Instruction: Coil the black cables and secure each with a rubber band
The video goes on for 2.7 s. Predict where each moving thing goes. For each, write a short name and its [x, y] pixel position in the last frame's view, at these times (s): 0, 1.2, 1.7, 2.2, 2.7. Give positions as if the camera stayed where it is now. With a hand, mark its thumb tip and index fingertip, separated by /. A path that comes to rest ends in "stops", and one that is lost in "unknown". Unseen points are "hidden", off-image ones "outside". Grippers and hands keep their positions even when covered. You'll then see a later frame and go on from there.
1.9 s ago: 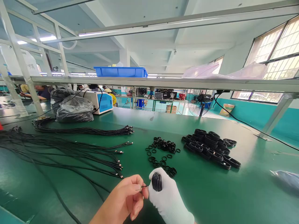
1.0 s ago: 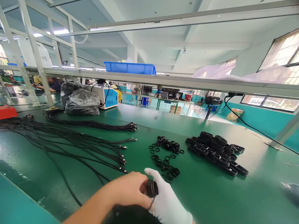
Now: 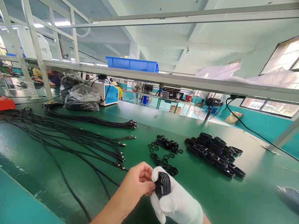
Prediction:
black cable: [163, 185] [149, 179] [151, 178] [149, 180] [148, 179]
left hand: [156, 185]/[155, 179] [155, 166]/[150, 170] [152, 178]/[147, 182] [141, 179]/[150, 172] [140, 172]/[149, 172]
right hand: [162, 208]/[154, 181] [146, 187]/[143, 177] [145, 190]/[145, 179] [144, 198]/[141, 180] [144, 194]/[139, 177]

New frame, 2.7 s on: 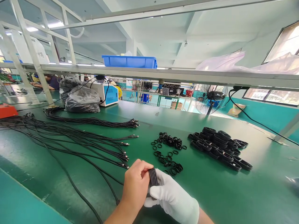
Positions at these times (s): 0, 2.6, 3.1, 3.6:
black cable: [56, 161] [56, 161] [22, 197] outside
left hand: [145, 171]/[154, 171] [149, 192]/[152, 195] [77, 220]/[83, 214] [147, 203]/[147, 205]
right hand: [151, 194]/[144, 176] [156, 166]/[156, 158] unknown

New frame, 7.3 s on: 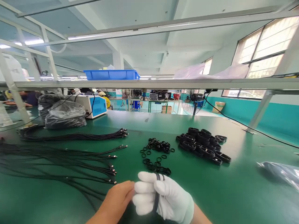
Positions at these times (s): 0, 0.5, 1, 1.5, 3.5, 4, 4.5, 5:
black cable: [157, 194] [147, 205] [150, 191] [147, 200] [158, 219] [143, 219] [143, 204] [143, 205]
left hand: [137, 188]/[140, 197] [139, 202]/[138, 203] [125, 197]/[131, 202] [139, 205]/[136, 208] [147, 215]/[159, 205] [136, 209]/[148, 210] [134, 198]/[147, 202] [142, 197]/[141, 194]
right hand: [161, 188]/[151, 185] [145, 204]/[134, 205] [151, 180]/[143, 175] [138, 196]/[132, 194] outside/[138, 218] unknown

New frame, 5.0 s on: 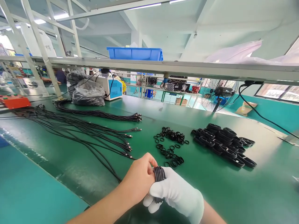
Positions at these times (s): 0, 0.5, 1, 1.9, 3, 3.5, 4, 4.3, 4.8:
black cable: [159, 179] [156, 178] [158, 175] [192, 158] hidden [160, 178] [167, 168] [173, 179] [174, 176]
black rubber band: hidden hidden hidden [168, 161] [155, 179] [166, 193] [159, 170] [163, 180] [167, 175]
left hand: [158, 173]/[156, 170] [147, 174]/[158, 174] [148, 172]/[161, 165] [166, 163]/[165, 165] [157, 192]/[158, 176] [166, 199]/[165, 180] [156, 167]/[156, 178] [154, 187]/[159, 197] [168, 172]/[163, 169]
right hand: [151, 193]/[143, 187] [145, 205]/[146, 196] [149, 194]/[145, 188] [179, 154]/[181, 152] unknown

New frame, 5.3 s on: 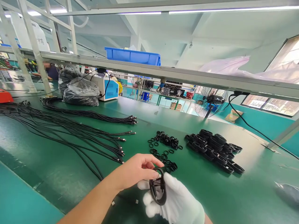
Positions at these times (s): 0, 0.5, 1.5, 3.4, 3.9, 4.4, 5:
black cable: [158, 186] [154, 173] [154, 181] [185, 143] [204, 139] hidden hidden
left hand: [158, 174]/[164, 168] [156, 175]/[151, 177] [145, 173]/[153, 172] [140, 152]/[139, 152] unknown
right hand: [166, 174]/[146, 181] [150, 187]/[147, 171] [153, 201]/[144, 177] [184, 147]/[184, 143] [204, 137]/[206, 135] [202, 136]/[202, 132] [148, 172]/[149, 165]

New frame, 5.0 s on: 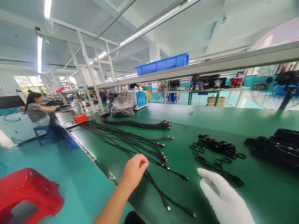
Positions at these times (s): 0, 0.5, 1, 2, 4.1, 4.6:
black cable: [128, 156] [138, 164] [202, 204] [247, 186] [223, 182] [222, 192]
left hand: [146, 164]/[148, 167] [186, 190]/[185, 188] [205, 199]/[215, 209] unknown

